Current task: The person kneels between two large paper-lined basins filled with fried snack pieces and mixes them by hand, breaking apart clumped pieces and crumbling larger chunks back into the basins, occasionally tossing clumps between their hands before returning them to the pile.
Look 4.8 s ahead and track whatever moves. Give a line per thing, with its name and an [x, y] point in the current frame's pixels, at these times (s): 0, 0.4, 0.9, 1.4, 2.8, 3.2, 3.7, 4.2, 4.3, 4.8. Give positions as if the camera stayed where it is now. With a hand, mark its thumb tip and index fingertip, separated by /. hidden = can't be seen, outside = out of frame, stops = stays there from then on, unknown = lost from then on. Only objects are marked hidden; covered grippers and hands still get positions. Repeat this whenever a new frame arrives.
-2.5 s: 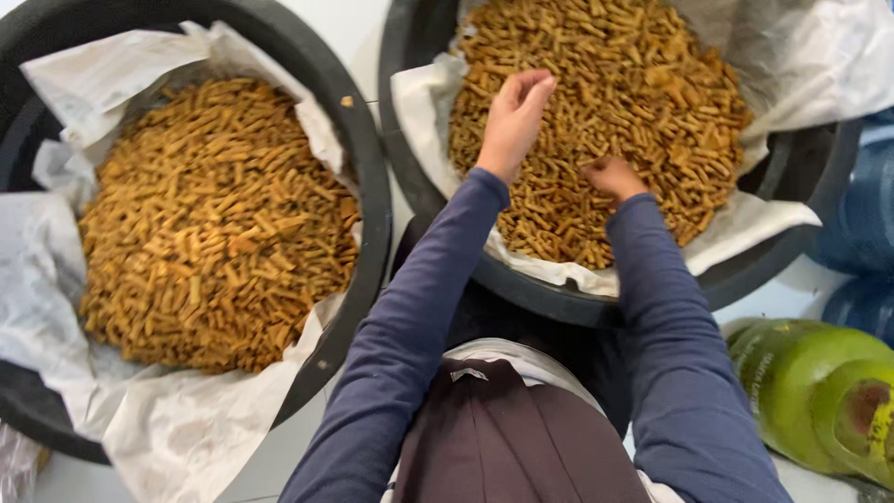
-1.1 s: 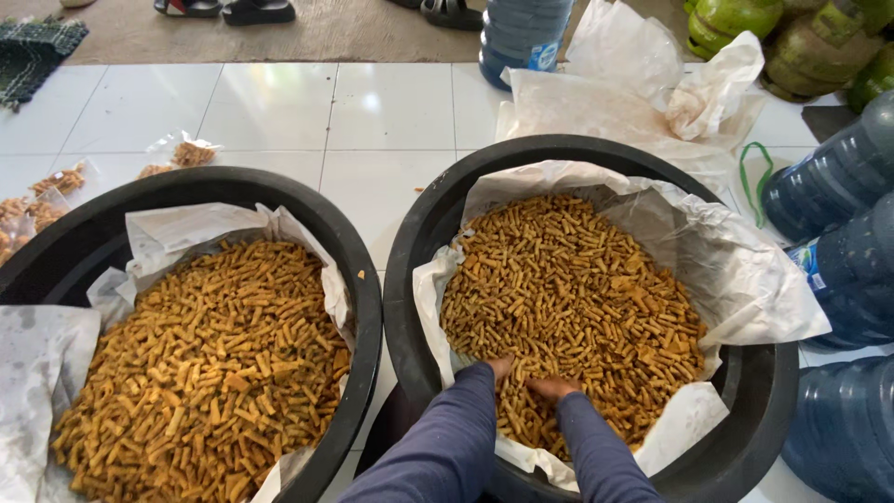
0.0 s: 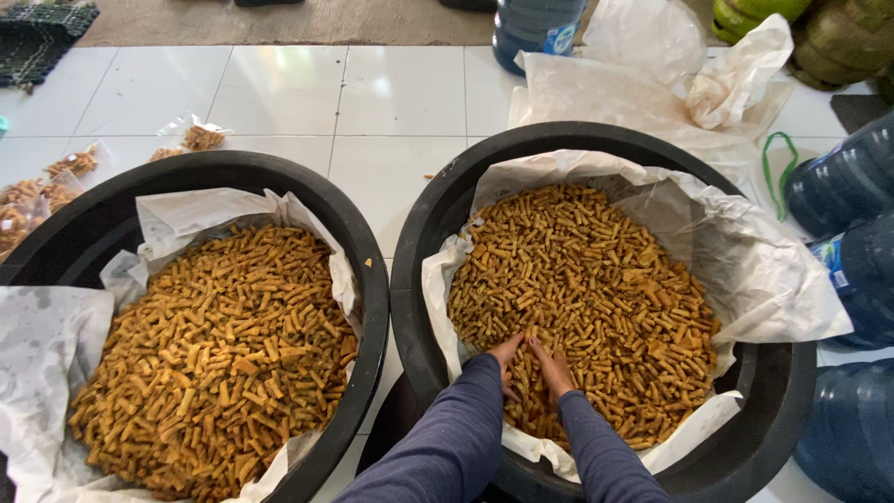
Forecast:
handful of fried snack sticks: [527, 367] [533, 359] [544, 351] [544, 366] [537, 378] [420, 295] [171, 409] hidden hidden hidden
left hand: [523, 327]/[512, 354] [540, 314]/[526, 325] [547, 307]/[533, 321] [545, 331]/[526, 335] [530, 339]/[538, 332] [386, 257]/[419, 245] [143, 346]/[132, 346] [351, 282]/[334, 263] [441, 282]/[431, 264] [476, 276]/[483, 275]
right hand: [533, 337]/[550, 346] [538, 330]/[558, 333] [549, 324]/[568, 322] [549, 351]/[581, 349] [548, 348]/[553, 356] [426, 270]/[431, 264] [178, 396]/[184, 379] [560, 310]/[546, 304] [612, 310]/[599, 309] [544, 255]/[551, 246]

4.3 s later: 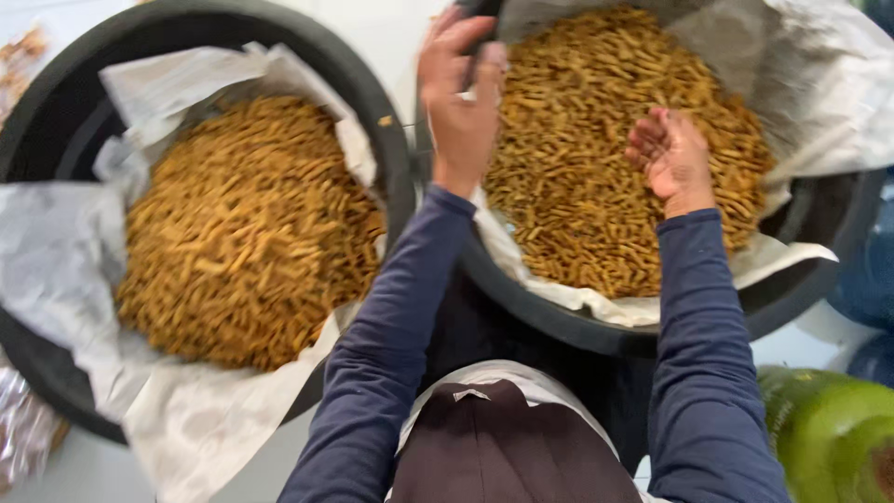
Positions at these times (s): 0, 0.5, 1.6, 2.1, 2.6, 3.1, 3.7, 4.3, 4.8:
left hand: [488, 64]/[475, 42] [504, 105]/[512, 103] [482, 153]/[482, 165] [480, 155]/[464, 179] [500, 157]/[470, 181] [504, 156]/[476, 179] [509, 149]/[483, 177] [527, 134]/[525, 156] [550, 129]/[540, 146]
right hand: [668, 111]/[652, 114] [584, 67]/[591, 56] [560, 88]/[569, 68] [529, 187]/[529, 159] [567, 167]/[594, 154] [593, 158]/[614, 155] [566, 166]/[588, 169] [571, 156]/[593, 162] [575, 146]/[594, 154]

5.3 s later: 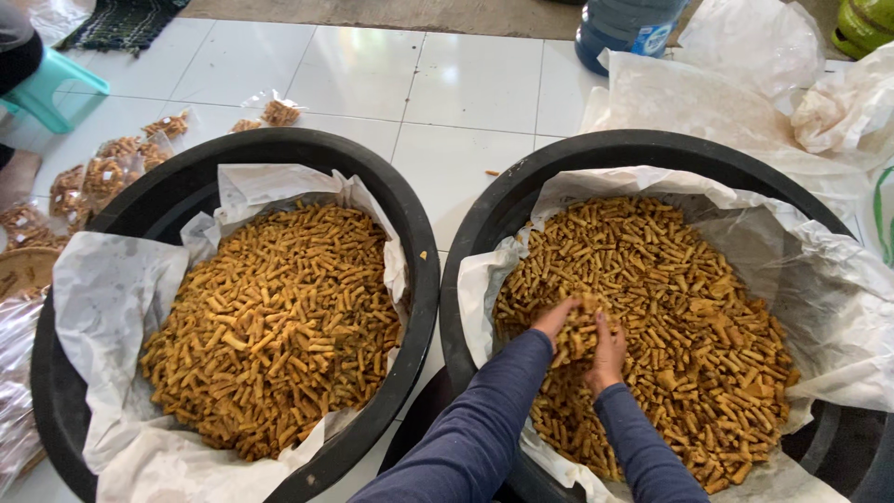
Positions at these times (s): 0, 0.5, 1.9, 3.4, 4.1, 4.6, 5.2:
handful of fried snack sticks: [578, 330] [596, 343] [217, 330] hidden hidden hidden hidden
left hand: [580, 298]/[572, 303] [594, 313]/[583, 312] [168, 299]/[203, 285] [571, 340]/[572, 323] [564, 361]/[563, 355] [567, 355]/[567, 353] [567, 353]/[568, 356]
right hand: [599, 316]/[615, 320] [617, 328]/[630, 323] [211, 302]/[236, 273] [617, 387]/[646, 370] [600, 387]/[636, 382] [593, 383]/[632, 379] [588, 379]/[624, 381]

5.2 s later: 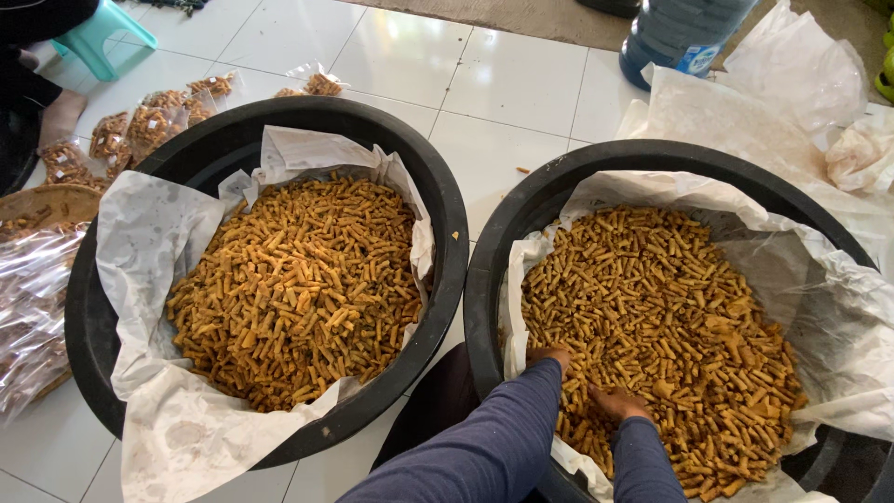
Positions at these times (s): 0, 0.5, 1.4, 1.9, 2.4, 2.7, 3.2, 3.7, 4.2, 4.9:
handful of fried snack sticks: hidden [576, 390] [596, 336] [614, 254] [268, 243] hidden hidden hidden hidden hidden
left hand: [568, 352]/[568, 355] [569, 348]/[571, 355] [594, 307]/[610, 307] [593, 229]/[605, 235] [251, 221]/[268, 212] [291, 248]/[264, 236] [297, 264]/[275, 246] [532, 240]/[535, 217] [569, 278]/[563, 275] [544, 314]/[519, 287]
right hand: [585, 380]/[619, 387] [578, 364]/[581, 372] [597, 322]/[607, 321] [594, 264]/[607, 264] [264, 249]/[269, 223] [323, 314]/[316, 278] [639, 360]/[639, 336] [631, 331]/[648, 323] [575, 301]/[600, 290] [615, 336]/[633, 327]

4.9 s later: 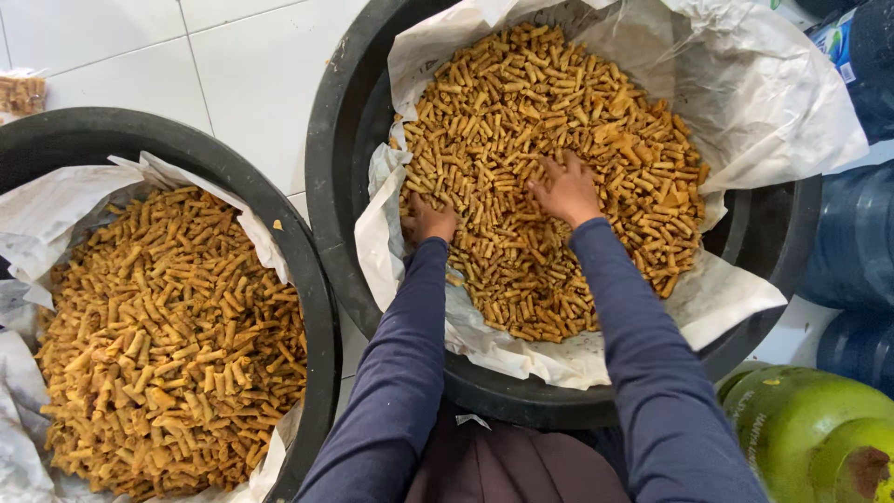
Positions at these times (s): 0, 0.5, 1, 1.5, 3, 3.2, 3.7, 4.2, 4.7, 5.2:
handful of fried snack sticks: hidden hidden hidden hidden [505, 225] [510, 225] [529, 222] [269, 228] [112, 417] hidden
left hand: [448, 207]/[411, 193] [456, 214]/[418, 201] [477, 230]/[440, 233] [477, 221]/[450, 221] [495, 191]/[490, 191] [502, 187]/[496, 186] [516, 184]/[525, 182] [201, 212]/[229, 186] [32, 389]/[52, 366] [122, 271]/[118, 244]
right hand: [521, 192]/[535, 169] [481, 267]/[497, 223] [509, 229]/[547, 214] [496, 228]/[529, 209] [511, 195]/[505, 191] [518, 191]/[512, 185] [534, 189]/[532, 184] [250, 195]/[247, 182] [49, 452]/[66, 398] [412, 289]/[397, 267]

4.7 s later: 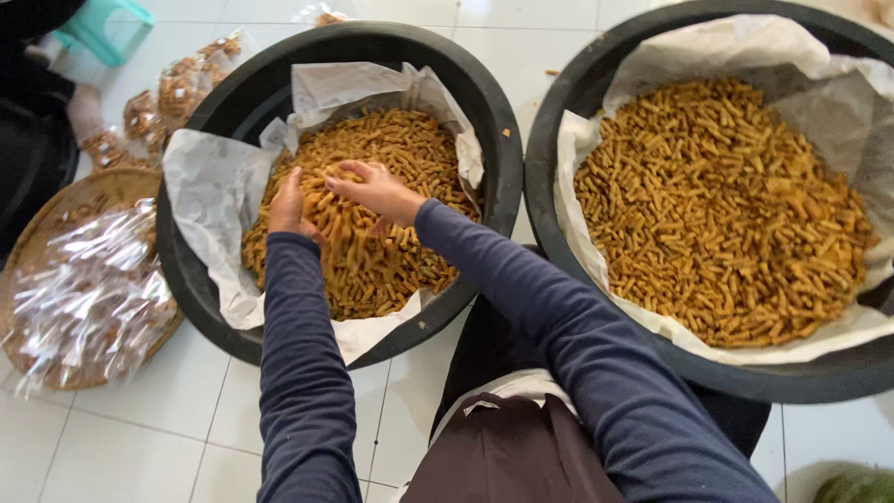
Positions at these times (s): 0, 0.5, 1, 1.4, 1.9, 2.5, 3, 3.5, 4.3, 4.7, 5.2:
left hand: [295, 169]/[301, 169] [433, 87]/[432, 76] [677, 171]/[673, 173] [627, 239]/[623, 250] [621, 227]/[622, 237] [620, 243]/[610, 254] [621, 242]/[609, 253] [621, 238]/[608, 251] [622, 235]/[607, 250] stops
right hand: [332, 178]/[338, 164] [618, 164]/[603, 156] [793, 250]/[799, 257] [665, 300]/[715, 287] [673, 239]/[687, 238] [680, 225]/[696, 226] [727, 245]/[771, 243] [718, 248]/[782, 246] [684, 252]/[732, 259] [683, 227]/[680, 232] [692, 234]/[729, 245]

